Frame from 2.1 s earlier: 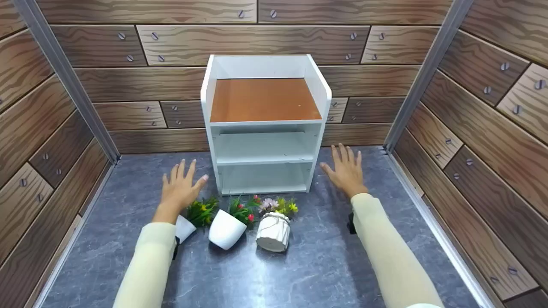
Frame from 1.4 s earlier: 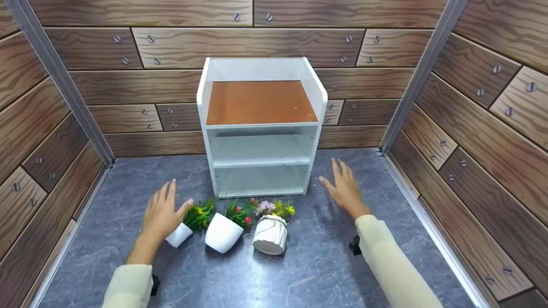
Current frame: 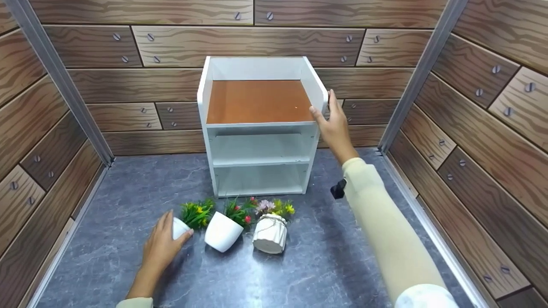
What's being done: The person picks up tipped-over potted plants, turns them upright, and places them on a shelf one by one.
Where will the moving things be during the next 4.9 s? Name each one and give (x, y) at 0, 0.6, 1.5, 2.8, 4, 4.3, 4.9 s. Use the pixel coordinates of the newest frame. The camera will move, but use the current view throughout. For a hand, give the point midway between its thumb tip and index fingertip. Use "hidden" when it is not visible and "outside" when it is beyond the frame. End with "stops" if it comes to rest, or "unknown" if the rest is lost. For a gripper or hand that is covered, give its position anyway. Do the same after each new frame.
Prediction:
small white pot with yellow flowers: (185, 225) (185, 224) (188, 223) (174, 225) stops
left hand: (192, 222) (191, 225) (191, 225) (178, 227) (185, 229) stops

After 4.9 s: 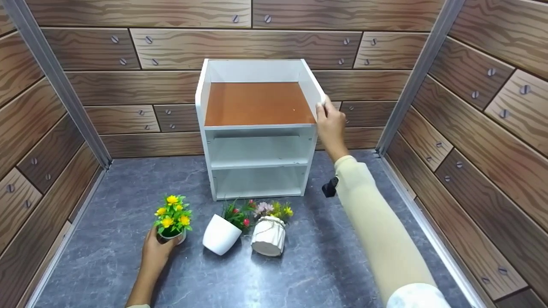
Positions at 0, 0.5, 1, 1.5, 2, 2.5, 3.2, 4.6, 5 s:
small white pot with yellow flowers: (172, 229) (180, 205) (215, 171) (245, 133) (269, 112) (286, 103) (302, 97) stops
left hand: (182, 230) (191, 205) (225, 172) (254, 137) (277, 117) (293, 110) (306, 105) (294, 106) (277, 124)

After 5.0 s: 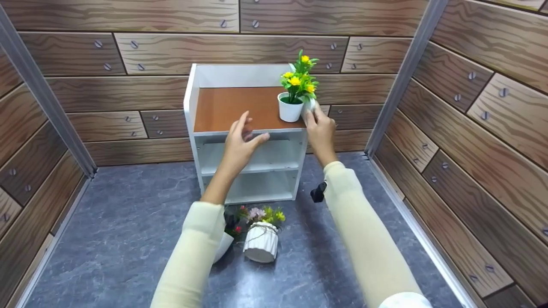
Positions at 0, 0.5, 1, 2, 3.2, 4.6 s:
round white pot with pink-red flowers: (228, 237) (228, 237) (228, 237) (221, 235) (215, 230) (213, 233)
left hand: (267, 129) (245, 163) (219, 206) (220, 237) (217, 238) (215, 237)

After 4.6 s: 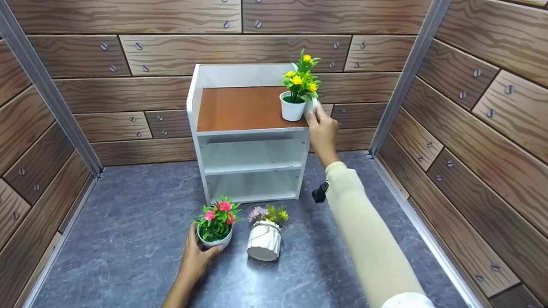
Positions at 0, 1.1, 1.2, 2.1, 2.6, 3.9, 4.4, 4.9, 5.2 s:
round white pot with pink-red flowers: (215, 231) (215, 230) (215, 230) (225, 199) (236, 172) (253, 110) (251, 103) (254, 99) (256, 96)
left hand: (219, 235) (220, 233) (220, 233) (229, 202) (239, 175) (258, 115) (256, 108) (260, 104) (262, 102)

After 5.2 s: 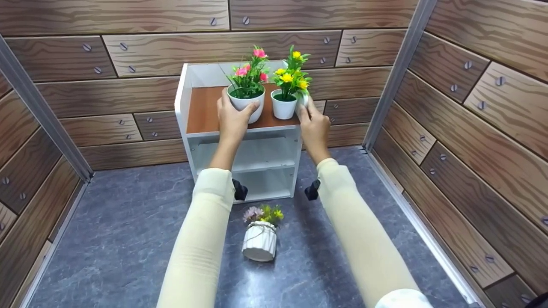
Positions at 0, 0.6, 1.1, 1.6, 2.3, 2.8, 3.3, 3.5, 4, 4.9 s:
left hand: (252, 100) (256, 98) (257, 98) (254, 97) (252, 118) (259, 152) (258, 190) (258, 203) (262, 228) (263, 237)

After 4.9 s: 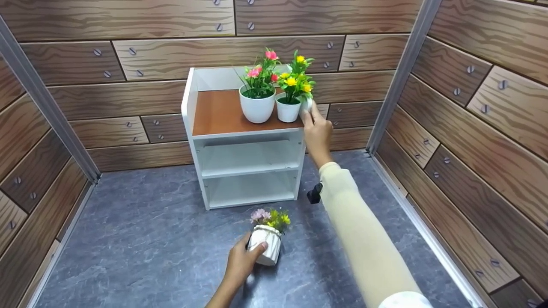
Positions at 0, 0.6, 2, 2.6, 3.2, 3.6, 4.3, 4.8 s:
ribbed white pot with lilac and yellow flowers: (266, 236) (263, 243) (260, 233) (260, 233) (260, 233) (260, 233) (246, 198) (231, 161)
left hand: (267, 238) (264, 250) (263, 243) (267, 238) (266, 236) (265, 235) (255, 202) (240, 166)

